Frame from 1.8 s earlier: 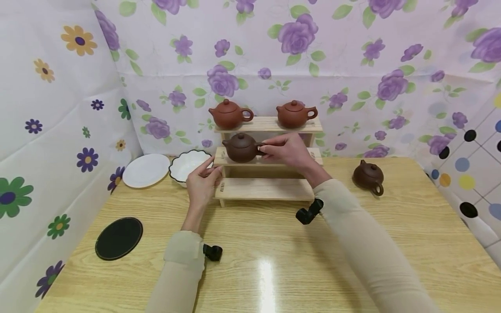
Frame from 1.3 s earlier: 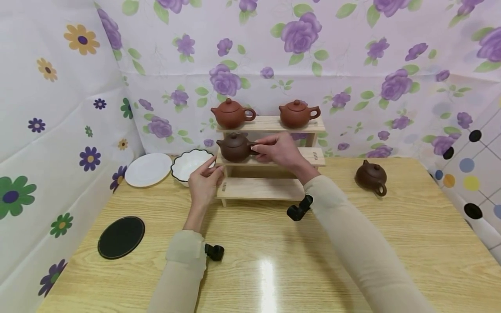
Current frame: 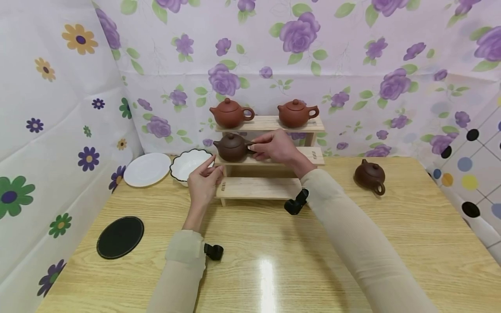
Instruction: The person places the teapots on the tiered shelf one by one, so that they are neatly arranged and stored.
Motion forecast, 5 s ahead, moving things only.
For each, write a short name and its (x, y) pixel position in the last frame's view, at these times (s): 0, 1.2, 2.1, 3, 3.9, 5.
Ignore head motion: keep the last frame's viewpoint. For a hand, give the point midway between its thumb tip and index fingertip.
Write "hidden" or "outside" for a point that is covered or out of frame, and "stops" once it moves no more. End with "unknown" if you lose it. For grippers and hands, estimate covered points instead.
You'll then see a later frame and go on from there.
right hand: (248, 147) (329, 137) (375, 164) (375, 183) (373, 185) (378, 178)

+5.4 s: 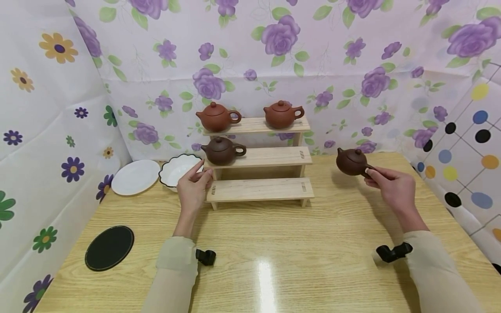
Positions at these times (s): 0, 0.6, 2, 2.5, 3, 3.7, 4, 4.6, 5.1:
dark brown clay teapot: (352, 162) (346, 154) (318, 147) (301, 148) (293, 147) (287, 148) stops
right hand: (364, 169) (359, 161) (333, 148) (316, 146) (308, 145) (302, 144) stops

